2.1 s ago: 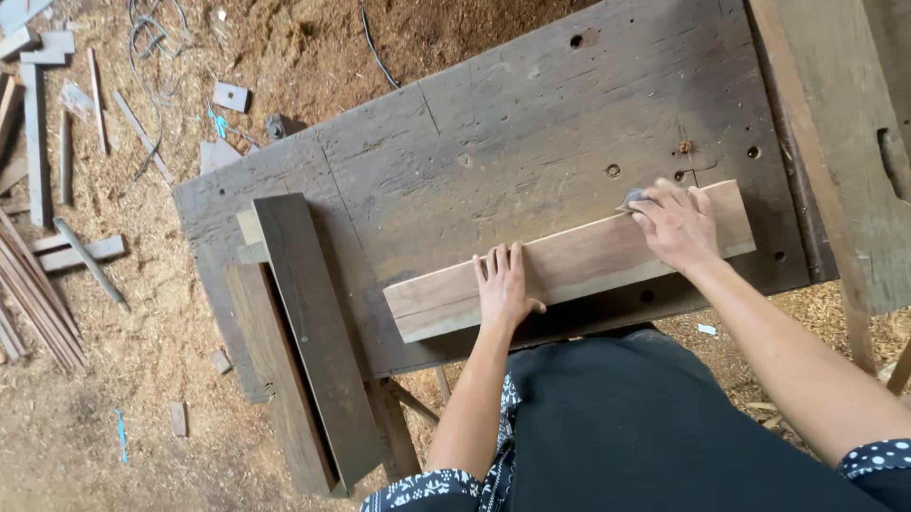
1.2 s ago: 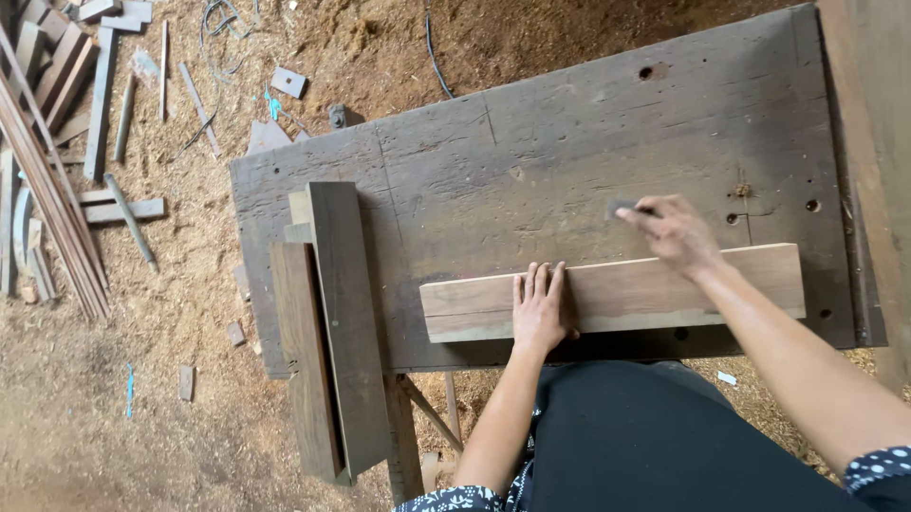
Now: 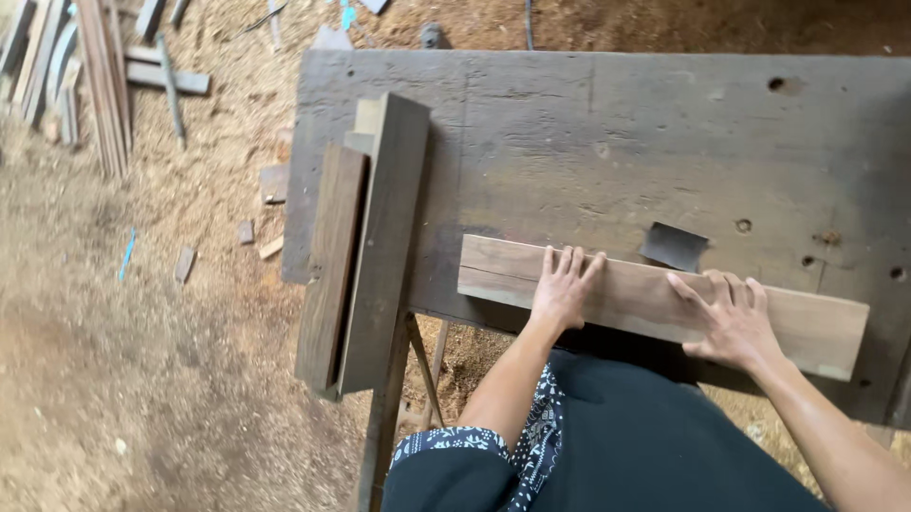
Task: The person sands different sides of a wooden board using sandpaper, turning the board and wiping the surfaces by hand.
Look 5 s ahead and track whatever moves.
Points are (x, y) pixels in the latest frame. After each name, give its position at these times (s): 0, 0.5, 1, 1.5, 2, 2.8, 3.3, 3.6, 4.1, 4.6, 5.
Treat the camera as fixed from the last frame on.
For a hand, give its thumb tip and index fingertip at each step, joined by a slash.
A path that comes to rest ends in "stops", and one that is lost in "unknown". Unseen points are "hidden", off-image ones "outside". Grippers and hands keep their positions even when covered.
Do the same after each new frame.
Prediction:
light pinkish wooden board: (662, 306) (626, 294) (520, 266) (345, 252) (329, 248) (312, 289) stops
left hand: (575, 324)/(600, 247) (546, 344)/(542, 264) (475, 357)/(424, 284) (341, 338)/(276, 298) (326, 322)/(262, 298) (457, 329)/(456, 275) outside/(794, 499) outside outside outside outside
right hand: (685, 352)/(671, 280) (662, 336)/(617, 270) (560, 292)/(490, 256) (356, 253)/(290, 260) (341, 237)/(290, 247) (493, 342)/(514, 305) outside outside outside outside outside

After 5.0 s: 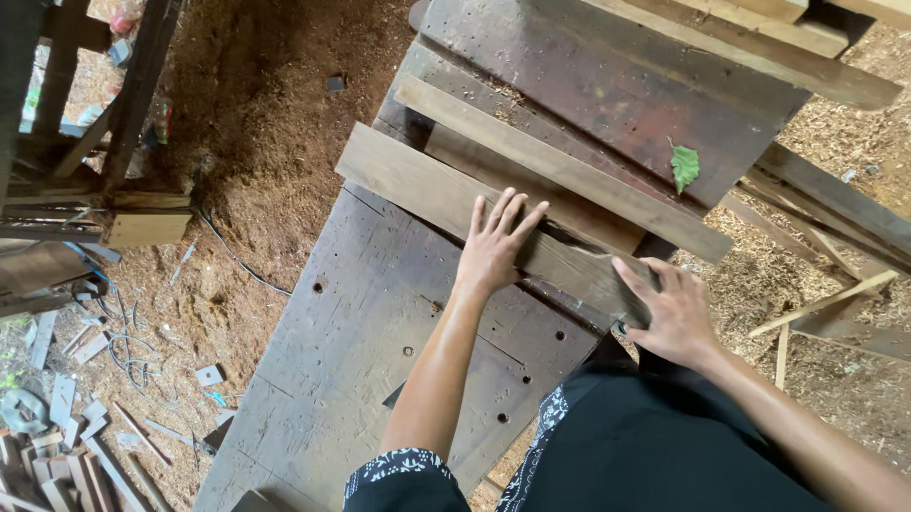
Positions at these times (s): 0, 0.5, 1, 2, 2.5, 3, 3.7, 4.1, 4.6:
brown wooden board with a gouge: (495, 232) (536, 252) (596, 284) (433, 434) (406, 439) (380, 437) (381, 422) (394, 415) (401, 406)
dark sandpaper piece: (393, 397) (393, 397) (393, 397) (393, 397) (393, 397) (373, 379) (395, 368) (406, 378) (399, 383)
left hand: (516, 274)/(544, 196) (534, 267)/(560, 222) (576, 314)/(568, 253) (437, 452)/(395, 428) (429, 457)/(390, 416) (398, 455)/(368, 428) (386, 439)/(374, 421) (403, 440)/(380, 411) (406, 441)/(368, 411)
right hand: (625, 333)/(617, 261) (670, 341)/(652, 271) (715, 324)/(684, 234) (504, 389)/(441, 375) (478, 415)/(424, 382) (409, 379)/(397, 345) (421, 348)/(416, 324) (442, 365)/(423, 333) (423, 383)/(424, 333)

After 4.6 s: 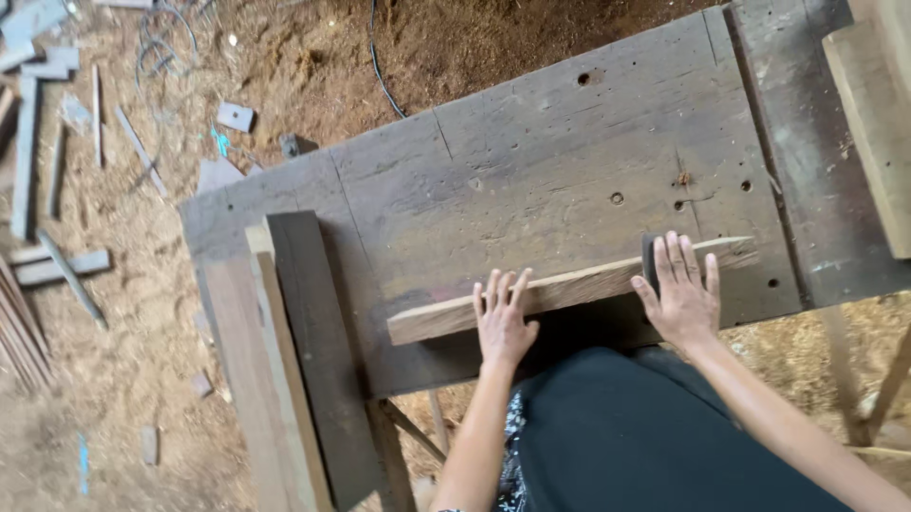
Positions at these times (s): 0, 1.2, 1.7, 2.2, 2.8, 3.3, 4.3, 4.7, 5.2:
brown wooden board with a gouge: (572, 289) (566, 292) (568, 293) (572, 289) (577, 286) (591, 278) (573, 291) (567, 290) (568, 300)
dark sandpaper piece: (653, 260) (625, 267) (605, 276) (598, 279) (615, 281) (629, 282) (527, 294) (518, 282) (523, 309)
left hand: (534, 326)/(525, 273) (487, 338)/(479, 286) (491, 335)/(480, 286) (491, 337)/(484, 287) (499, 335)/(489, 290) (502, 316)/(494, 288) (506, 343)/(488, 289) (495, 343)/(474, 288) (472, 340)/(451, 289)
right hand: (635, 280)/(661, 236) (609, 288)/(623, 259) (581, 286)/(597, 260) (567, 292)/(595, 252) (591, 308)/(606, 258) (621, 319)/(606, 258) (520, 327)/(503, 257) (517, 332)/(494, 272) (517, 333)/(495, 271)

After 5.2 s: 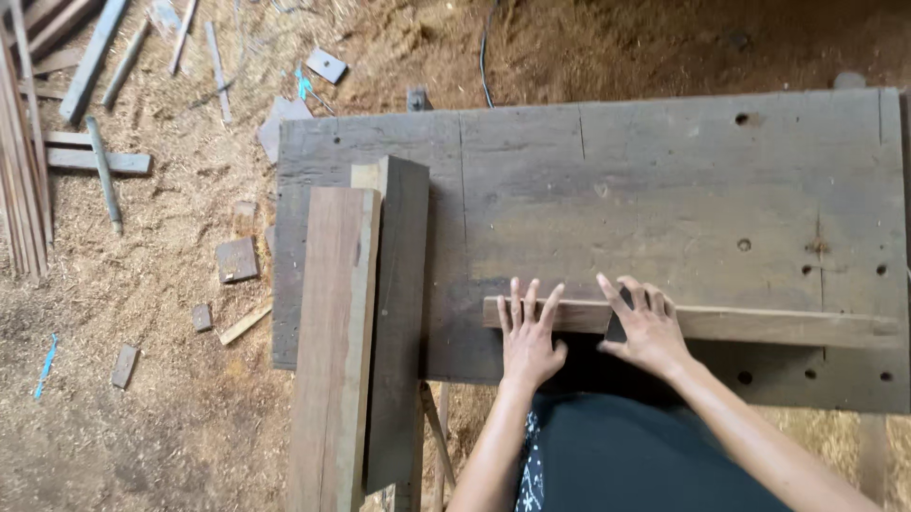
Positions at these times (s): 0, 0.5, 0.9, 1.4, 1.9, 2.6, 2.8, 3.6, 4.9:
brown wooden board with a gouge: (690, 323) (672, 313) (663, 315) (677, 315) (678, 314) (705, 316) (700, 315) (689, 319) (690, 296)
dark sandpaper piece: (619, 321) (612, 321) (723, 324) (742, 324) (788, 305) (730, 296) (655, 288) (712, 297) (679, 291)
left hand: (558, 340)/(558, 280) (555, 345)/(563, 280) (614, 349)/(620, 289) (628, 344)/(630, 296) (624, 340)/(626, 298) (606, 330)/(591, 290) (599, 338)/(595, 295) (606, 350)/(593, 293) (641, 313)/(617, 281)
right hand: (602, 345)/(601, 275) (605, 341)/(591, 275) (722, 342)/(718, 274) (709, 339)/(733, 275) (781, 323)/(794, 287) (728, 306)/(740, 281) (649, 306)/(660, 277) (701, 308)/(709, 279) (689, 318)/(691, 285)

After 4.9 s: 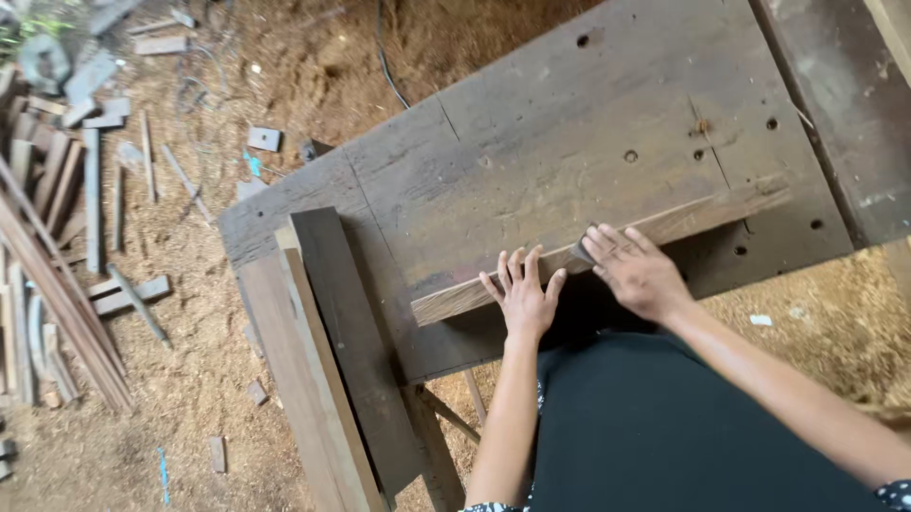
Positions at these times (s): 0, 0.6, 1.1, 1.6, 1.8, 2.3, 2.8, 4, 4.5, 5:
brown wooden board with a gouge: (602, 249) (593, 269) (589, 273) (594, 265) (598, 260) (590, 252) (595, 253) (592, 261) stops
dark sandpaper piece: (584, 250) (579, 264) (609, 252) (710, 209) (634, 238) (623, 228) (633, 235) (758, 202) (672, 241) (662, 242)
left hand: (563, 281)/(536, 259) (565, 316)/(541, 262) (561, 315)/(538, 262) (569, 294)/(539, 256) (566, 294)/(540, 252) (557, 274)/(533, 245) (565, 281)/(540, 251) (590, 293)/(574, 254) (583, 283)/(558, 250) (583, 286)/(561, 252)
right hand: (601, 272)/(591, 241) (591, 286)/(584, 257) (615, 273)/(612, 244) (700, 232)/(701, 223) (641, 265)/(635, 243) (630, 239)/(627, 234) (634, 260)/(632, 250) (728, 217)/(741, 192) (688, 258)/(671, 230) (668, 267)/(652, 237)

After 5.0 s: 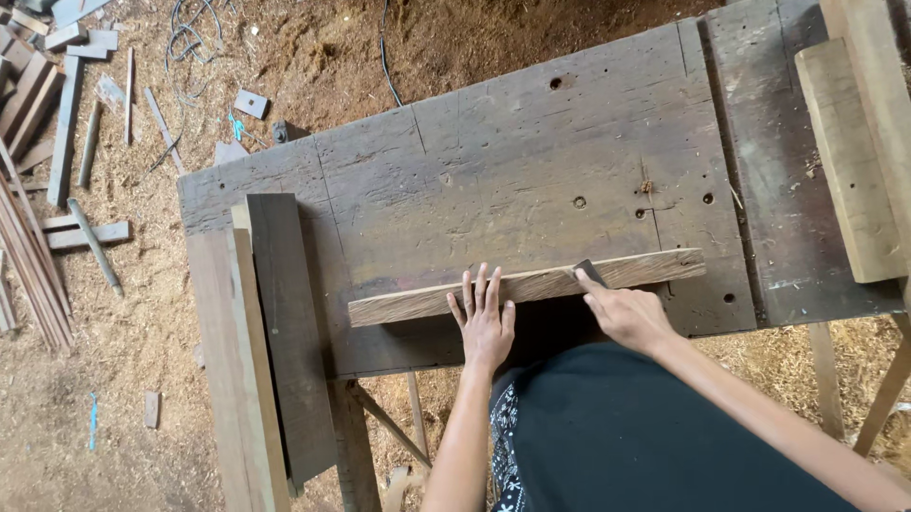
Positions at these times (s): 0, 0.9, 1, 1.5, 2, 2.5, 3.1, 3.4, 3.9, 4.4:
dark sandpaper piece: (588, 274) (555, 275) (590, 264) (528, 274) (519, 277) (527, 276) (575, 272) (609, 268) (654, 262) (649, 249)
left hand: (510, 303)/(495, 268) (468, 314)/(454, 277) (467, 318)/(454, 280) (470, 322)/(463, 280) (470, 319)/(462, 280) (468, 313)/(465, 279) (466, 313)/(464, 279) (479, 307)/(468, 274) (492, 312)/(467, 271) (477, 323)/(461, 267)
right hand: (587, 299)/(581, 268) (552, 301)/(549, 263) (574, 290)/(579, 251) (504, 298)/(531, 251) (508, 316)/(518, 242) (528, 306)/(521, 247) (568, 298)/(572, 248) (598, 297)/(598, 251) (638, 292)/(649, 231) (626, 273)/(633, 248)

